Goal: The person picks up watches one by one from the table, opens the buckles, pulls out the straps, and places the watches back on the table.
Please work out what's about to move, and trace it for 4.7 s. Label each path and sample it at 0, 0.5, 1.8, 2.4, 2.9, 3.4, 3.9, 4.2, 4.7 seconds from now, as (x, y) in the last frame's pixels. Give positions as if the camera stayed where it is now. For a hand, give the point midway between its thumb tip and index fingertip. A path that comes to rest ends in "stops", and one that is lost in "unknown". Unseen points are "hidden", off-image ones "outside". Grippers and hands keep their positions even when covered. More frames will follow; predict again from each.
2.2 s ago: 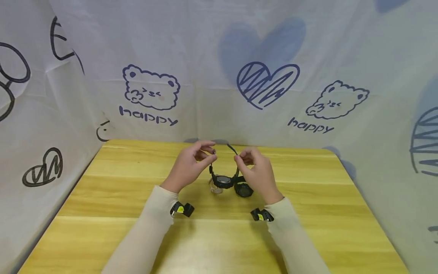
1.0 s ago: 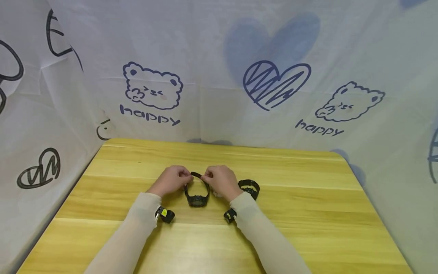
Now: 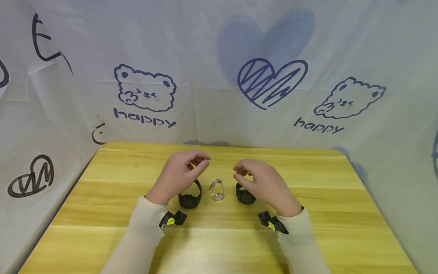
white strap watch: (217, 192) (217, 192) (218, 192) (215, 169) (211, 174) (209, 177) (214, 180) stops
left hand: (208, 160) (215, 174) (217, 187) (206, 160) (204, 160) (208, 168) (216, 178) stops
right hand: (231, 173) (228, 186) (218, 194) (219, 178) (216, 181) (213, 184) (217, 178) stops

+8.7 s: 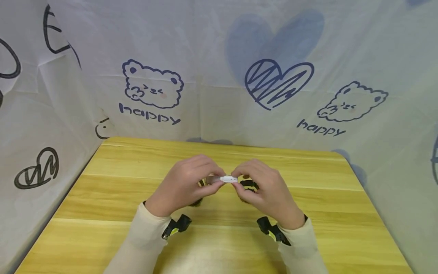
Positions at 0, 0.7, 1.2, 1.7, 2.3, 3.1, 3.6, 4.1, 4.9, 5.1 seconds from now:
white strap watch: (223, 180) (223, 180) (224, 179) (226, 177) (225, 178) (225, 176) (224, 172) (227, 169) (229, 170) (225, 173)

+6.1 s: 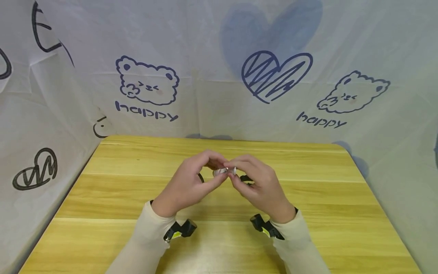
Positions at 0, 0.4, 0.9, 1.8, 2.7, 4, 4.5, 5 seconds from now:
left hand: (226, 168) (223, 169) (223, 171) (222, 170) (221, 168) (221, 167) (223, 168) (218, 161)

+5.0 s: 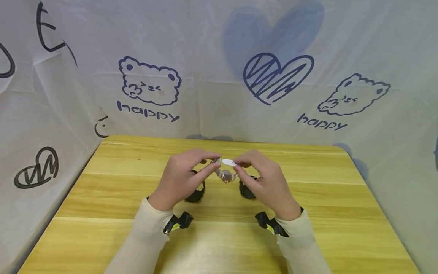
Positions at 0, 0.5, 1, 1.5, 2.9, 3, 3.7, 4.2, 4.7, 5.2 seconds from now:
white strap watch: (227, 172) (224, 180) (220, 186) (217, 195) stops
chunky black sports watch: (248, 190) (248, 190) (248, 190) (248, 190) (248, 190) (248, 190) (250, 187) (251, 187) (249, 181) (245, 167)
left hand: (220, 162) (217, 162) (216, 166) (211, 176) (232, 174) (233, 175) (237, 188) (238, 188) (235, 180) (227, 163)
right hand: (232, 165) (230, 167) (225, 167) (227, 174) (245, 173) (247, 175) (248, 184) (248, 184) (247, 178) (241, 168)

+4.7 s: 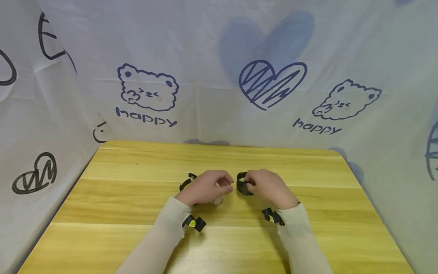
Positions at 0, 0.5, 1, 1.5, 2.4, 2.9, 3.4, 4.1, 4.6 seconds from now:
chunky black sports watch: (244, 184) (238, 168) (232, 167) (223, 169) (221, 175) stops
left hand: (232, 184) (223, 166) (218, 159) (216, 164) (217, 175) (219, 178) (219, 178) (217, 174) (216, 174)
right hand: (243, 182) (237, 172) (232, 171) (224, 176) (222, 174) (221, 177) (223, 177) (220, 173) (220, 173)

